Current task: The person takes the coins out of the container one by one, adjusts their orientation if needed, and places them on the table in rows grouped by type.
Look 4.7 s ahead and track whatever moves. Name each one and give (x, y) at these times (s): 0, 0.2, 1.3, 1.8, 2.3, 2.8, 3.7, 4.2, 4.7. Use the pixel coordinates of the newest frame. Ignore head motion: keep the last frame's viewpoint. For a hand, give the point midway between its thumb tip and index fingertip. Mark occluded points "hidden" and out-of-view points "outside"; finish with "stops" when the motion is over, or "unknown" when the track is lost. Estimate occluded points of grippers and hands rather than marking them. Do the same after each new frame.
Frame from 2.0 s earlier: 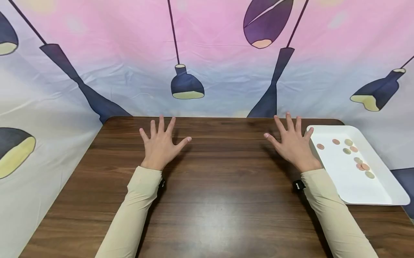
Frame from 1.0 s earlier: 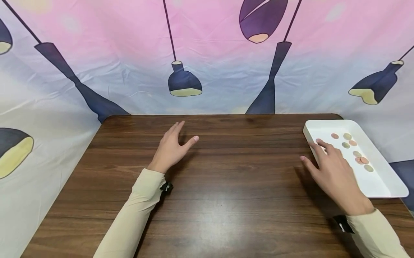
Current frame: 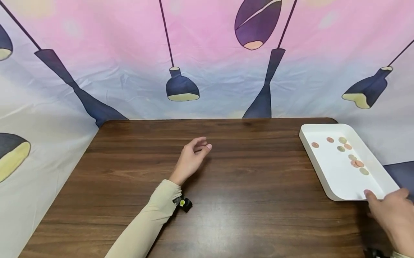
white plastic tray: (349, 162) (350, 163) (313, 160) (301, 161) (286, 158) (260, 149) (235, 139) (228, 135) (227, 134)
left hand: (203, 142) (208, 144) (247, 142) (250, 141) (237, 146) (214, 145) (191, 143) (185, 139) (184, 138)
right hand: (388, 194) (390, 198) (349, 176) (341, 170) (325, 166) (295, 152) (267, 136) (258, 132) (257, 132)

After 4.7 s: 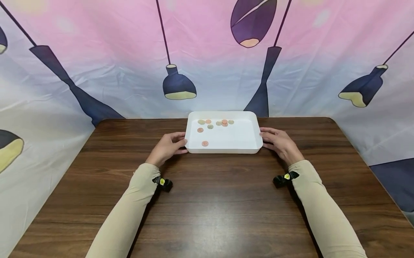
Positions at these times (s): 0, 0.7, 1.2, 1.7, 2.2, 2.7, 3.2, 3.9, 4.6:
copper coin: (205, 143) (205, 143) (205, 143) (205, 143) (205, 143) (205, 140) (206, 140) (213, 134) (215, 134)
left hand: (181, 137) (181, 137) (179, 137) (182, 130) (198, 141) (200, 143) (199, 144) (207, 137) (208, 136)

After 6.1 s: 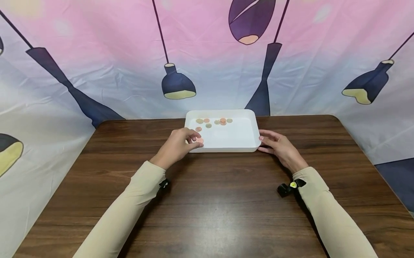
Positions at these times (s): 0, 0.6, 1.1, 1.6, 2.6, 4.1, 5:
copper coin: (200, 141) (194, 157) (192, 165) (192, 162) (180, 161) stops
left hand: (196, 143) (190, 160) (189, 168) (189, 165) (176, 164) (188, 125) (195, 120)

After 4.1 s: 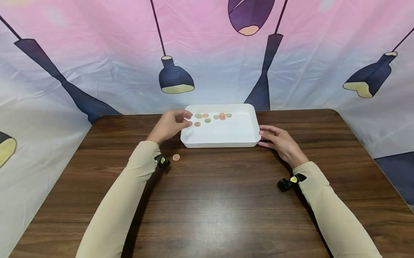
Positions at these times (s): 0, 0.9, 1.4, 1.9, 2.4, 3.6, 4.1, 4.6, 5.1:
gold coin: (199, 116) (199, 116) (200, 120) (203, 124) (202, 125) (205, 125) (206, 127) stops
left hand: (186, 120) (193, 115) (194, 120) (199, 125) (199, 124) (199, 127) (200, 128) (203, 127) (201, 130)

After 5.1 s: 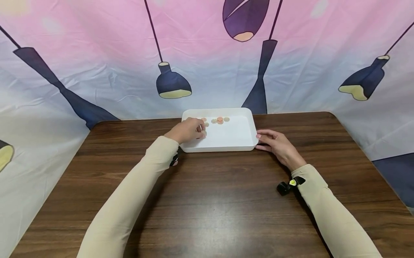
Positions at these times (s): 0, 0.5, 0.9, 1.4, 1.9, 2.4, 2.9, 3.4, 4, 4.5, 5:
gold coin: (202, 133) (193, 137) (171, 160) (170, 176) stops
left hand: (199, 134) (189, 140) (167, 163) (165, 179) (163, 181) (167, 165) (181, 134) (192, 133) (196, 135) stops

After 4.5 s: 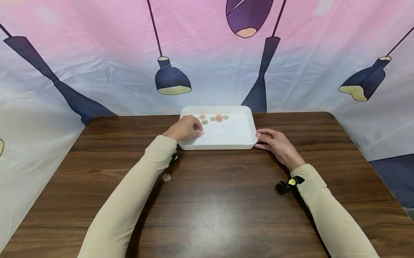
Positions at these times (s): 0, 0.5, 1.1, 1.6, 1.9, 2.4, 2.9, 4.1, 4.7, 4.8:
copper coin: (201, 133) (200, 133) (199, 133) (193, 135) (189, 146) (186, 160) (187, 161) stops
left hand: (196, 133) (197, 133) (195, 134) (189, 137) (184, 148) (182, 163) (183, 162) (179, 144) (189, 122) (190, 122)

